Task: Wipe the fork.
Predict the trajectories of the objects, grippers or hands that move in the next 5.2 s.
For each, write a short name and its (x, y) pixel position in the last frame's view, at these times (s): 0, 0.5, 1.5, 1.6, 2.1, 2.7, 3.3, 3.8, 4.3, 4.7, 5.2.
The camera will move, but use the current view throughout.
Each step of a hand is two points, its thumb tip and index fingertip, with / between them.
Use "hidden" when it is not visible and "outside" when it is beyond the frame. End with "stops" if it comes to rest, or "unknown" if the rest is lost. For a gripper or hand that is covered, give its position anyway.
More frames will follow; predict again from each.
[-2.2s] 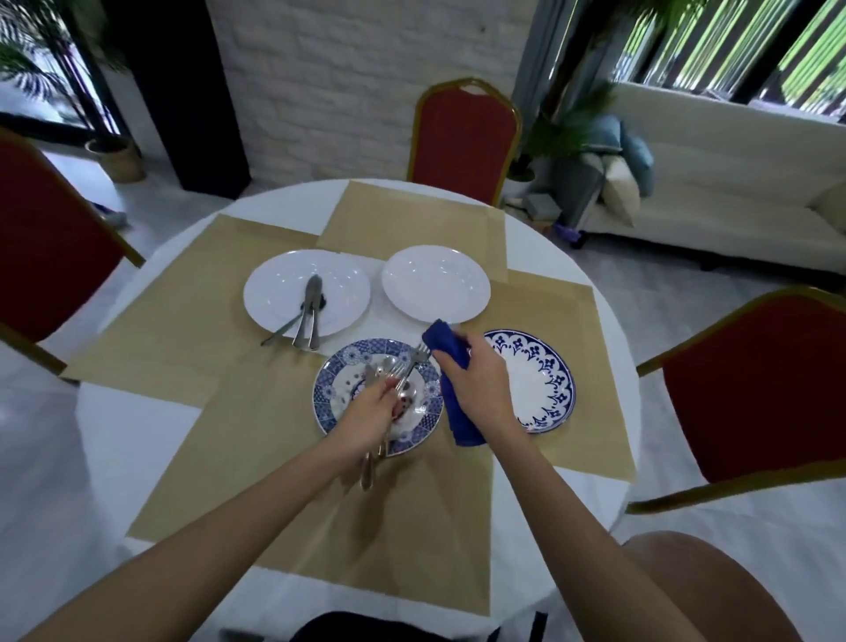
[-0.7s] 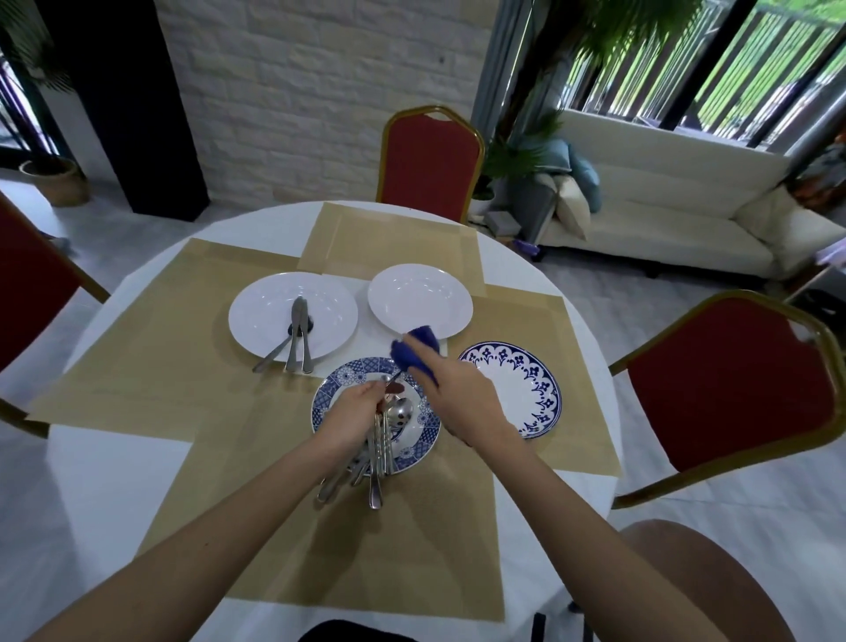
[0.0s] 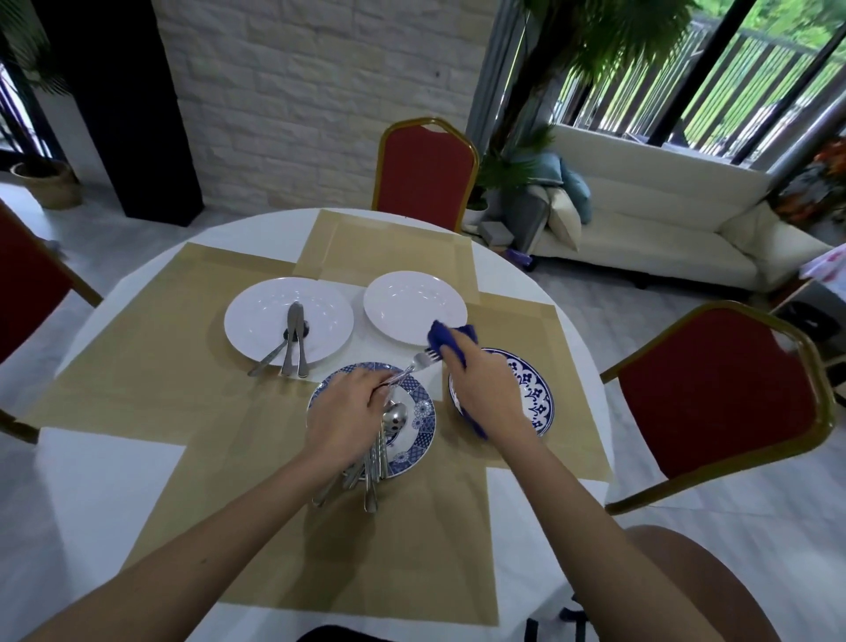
blue cloth: (452, 351) (468, 371) (450, 361) (429, 342) (455, 354) (432, 375) (455, 365) (395, 400) (421, 426) (431, 441) (432, 435)
silver fork: (400, 375) (397, 335) (405, 347) (409, 366) (416, 365) (402, 376) (407, 368) (331, 353) (268, 335) (267, 338) (291, 327)
left hand: (384, 377)/(392, 361) (371, 356)/(326, 327) (392, 363)/(407, 371) (404, 362)/(417, 377) (413, 375)/(414, 389) (394, 374)/(405, 399) (381, 384)/(382, 376) (339, 361)/(352, 360) (267, 346)/(268, 359) (268, 341)/(260, 336) (355, 419)/(353, 416)
right hand: (446, 346)/(446, 331) (446, 350)/(456, 350) (441, 334)/(441, 312) (418, 353)/(412, 326) (443, 332)/(444, 309) (420, 361)/(426, 365) (442, 345)/(448, 353) (382, 374)/(393, 381) (408, 400)/(409, 399) (421, 408)/(425, 400) (422, 407)/(426, 404)

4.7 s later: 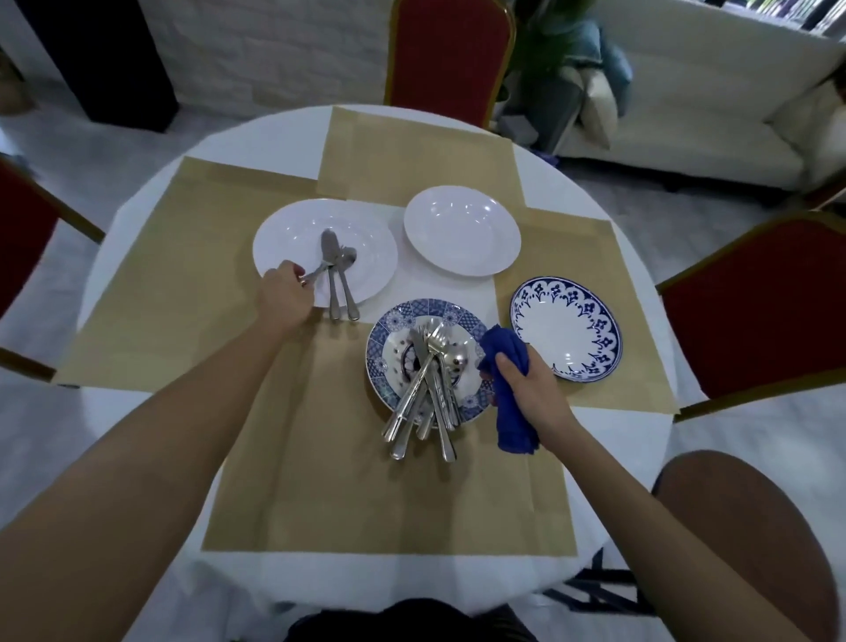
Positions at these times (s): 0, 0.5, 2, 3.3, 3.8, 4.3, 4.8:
blue cloth: (509, 389) (505, 381) (529, 242) (582, 274) (664, 280) (613, 280) (638, 292)
silver fork: (307, 277) (329, 260) stops
silver fork: (411, 389) (417, 385) (527, 276) (561, 293) (612, 298) (577, 298) (552, 275)
left hand: (309, 281)/(299, 274) (425, 368)/(419, 364) (503, 290)/(522, 305) (564, 298)/(564, 325) (595, 319)/(594, 350) (579, 301)/(589, 319) (556, 275)/(572, 294)
right hand: (498, 354)/(498, 344) (496, 353)/(495, 346) (533, 251)/(529, 230) (575, 272)/(573, 244) (661, 244)/(657, 249) (603, 274)/(605, 250) (650, 253)/(636, 257)

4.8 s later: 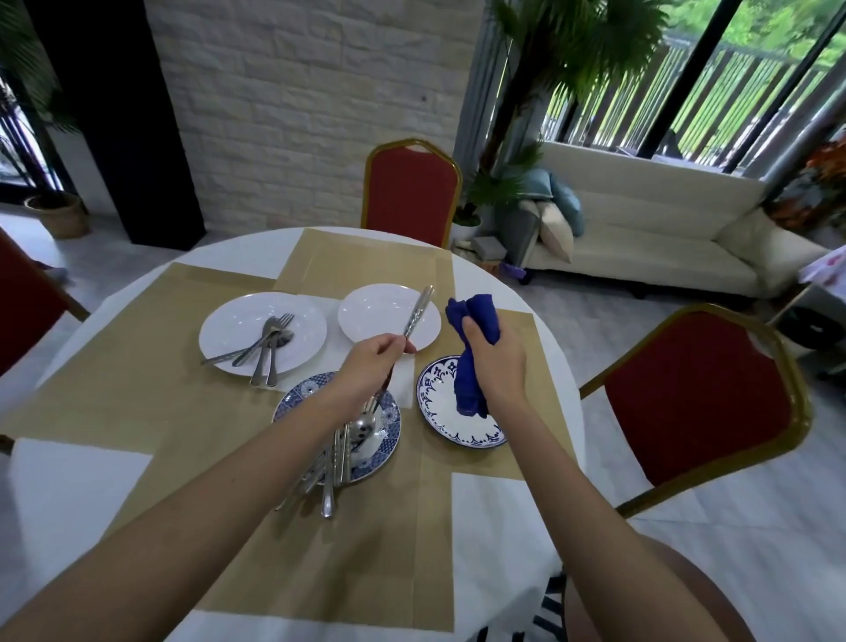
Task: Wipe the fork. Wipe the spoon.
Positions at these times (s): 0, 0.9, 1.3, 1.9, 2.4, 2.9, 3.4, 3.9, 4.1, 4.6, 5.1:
blue cloth: (472, 351) (413, 416) (396, 435) (390, 445) (392, 443) (400, 457) (428, 459) (412, 441) (406, 394) (407, 329) (426, 336)
silver fork: (403, 338) (295, 353) (238, 361) (248, 352) (267, 342) stops
silver soup spoon: hidden (346, 431) (346, 431) (346, 431) (346, 431) (346, 431) (344, 438) (324, 438) (363, 400) (370, 378) (379, 369)
left hand: (400, 336)/(414, 351) (313, 355)/(322, 355) (233, 346)/(233, 347) (268, 332)/(261, 348) (267, 348)/(278, 358) (364, 451)/(339, 438) (362, 456)/(345, 448) (322, 441)/(319, 445) (348, 406)/(351, 411) (351, 384)/(360, 400) (371, 371)/(362, 386)
right hand: (472, 319)/(469, 324) (409, 394)/(411, 397) (389, 410)/(390, 413) (385, 421)/(383, 422) (385, 418)/(386, 417) (391, 435)/(395, 441) (416, 435)/(418, 441) (404, 419)/(407, 426) (400, 378)/(398, 369) (408, 335)/(407, 320) (417, 319)/(421, 318)

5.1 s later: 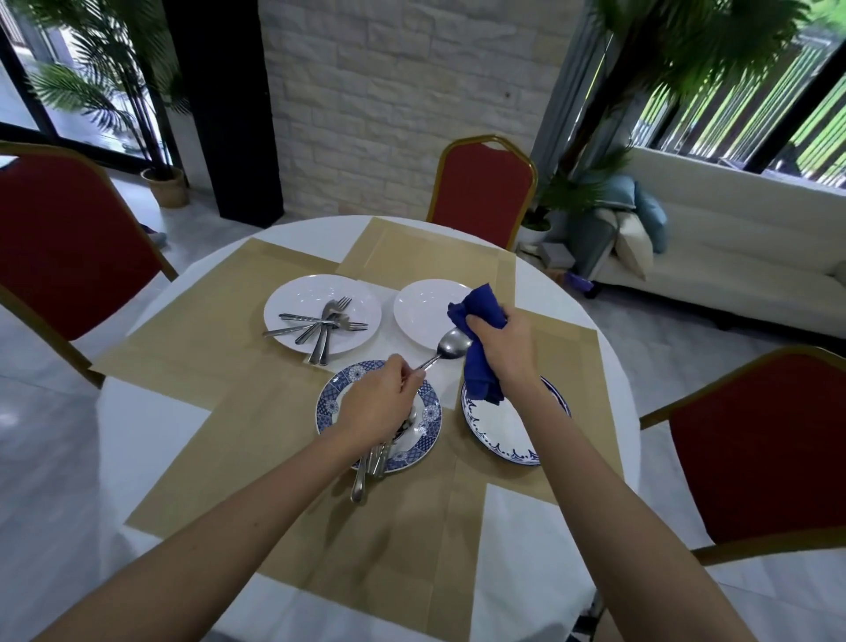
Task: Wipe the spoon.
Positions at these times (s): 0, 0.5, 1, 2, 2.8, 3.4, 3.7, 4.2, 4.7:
blue cloth: (480, 338) (457, 335) (485, 332) (472, 352) (485, 339) (481, 338) (478, 340) (423, 398) (460, 454)
silver soup spoon: (427, 364) (431, 345) (435, 353) (424, 347) (441, 354) (445, 349) (431, 345) (379, 360) (304, 319)
left hand: (418, 366)/(408, 379) (424, 343)/(432, 365) (424, 353)/(430, 377) (414, 356)/(431, 369) (434, 373)/(417, 365) (422, 359)/(434, 378) (408, 359)/(402, 355) (388, 365)/(392, 369) (304, 328)/(314, 332)
right hand: (472, 319)/(476, 319) (448, 323)/(450, 309) (468, 310)/(474, 305) (456, 335)/(469, 327) (475, 319)/(484, 320) (465, 320)/(476, 307) (463, 324)/(477, 308) (409, 390)/(412, 369) (433, 431)/(447, 436)

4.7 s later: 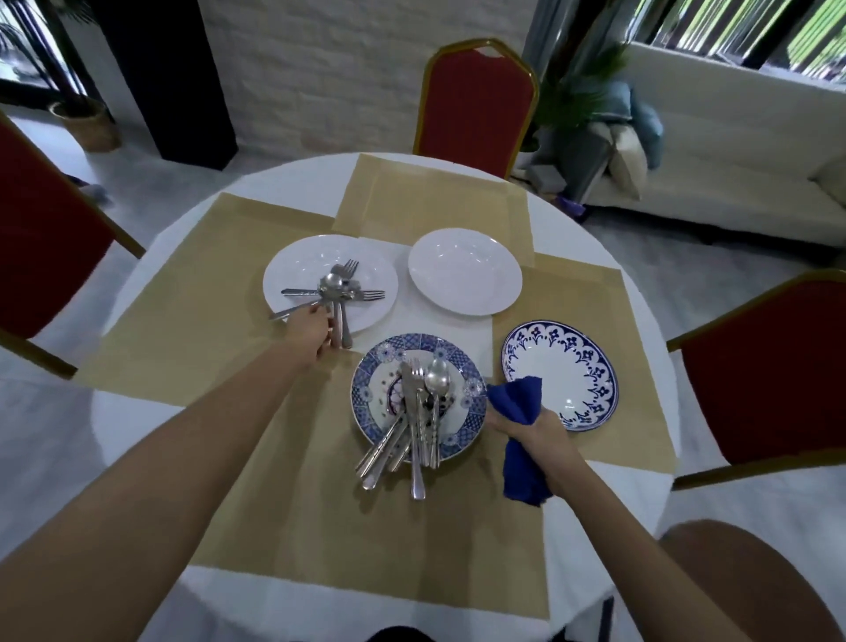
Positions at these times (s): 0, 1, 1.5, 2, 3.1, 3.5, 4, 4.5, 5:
blue cloth: (521, 437) (506, 462) (514, 446) (529, 332) (524, 331) (563, 346) (530, 374) (534, 319) (549, 329)
silver soup spoon: (436, 408) (436, 408) (444, 403) (491, 366) (492, 347) (479, 333) (425, 298) (503, 346) (506, 346)
left hand: (320, 309)/(334, 313) (447, 421)/(442, 394) (449, 402)/(443, 409) (480, 367)/(494, 382) (474, 345)/(485, 356) (451, 331)/(445, 332) (442, 301)/(449, 305) (484, 351)/(501, 354) (497, 368)/(487, 356)
right hand: (489, 417)/(502, 417) (511, 470)/(500, 429) (522, 454)/(519, 413) (548, 370)/(531, 313) (512, 323)/(513, 294) (550, 306)/(551, 314) (521, 330)/(523, 328) (517, 306)/(525, 292) (534, 297)/(545, 291)

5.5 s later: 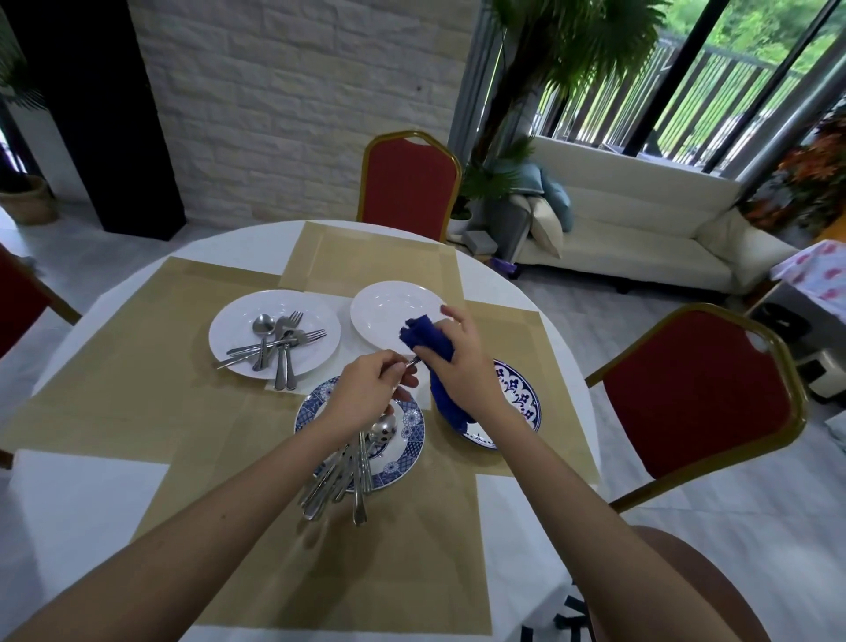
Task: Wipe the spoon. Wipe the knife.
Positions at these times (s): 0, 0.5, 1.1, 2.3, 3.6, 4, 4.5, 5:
blue cloth: (432, 360) (450, 359) (421, 421) (427, 454) (428, 352) (443, 325) (472, 334) (462, 319)
silver soup spoon: (411, 363) (378, 330) (266, 335) stops
silver table knife: (358, 467) (358, 467) (358, 467) (352, 446) (413, 353) (419, 356) (413, 346) (413, 359)
left hand: (397, 363)/(413, 367) (361, 333)/(368, 331) (280, 344)/(280, 363) (366, 469)/(350, 426) (396, 366)/(409, 383) (400, 365)/(409, 388) (398, 350)/(412, 381) (397, 363)/(405, 397)
right hand: (419, 346)/(427, 337) (443, 327)/(450, 332) (417, 387)/(423, 392) (422, 434)/(423, 429) (420, 341)/(419, 341) (437, 326)/(441, 316) (465, 313)/(468, 325) (457, 302)/(457, 305)

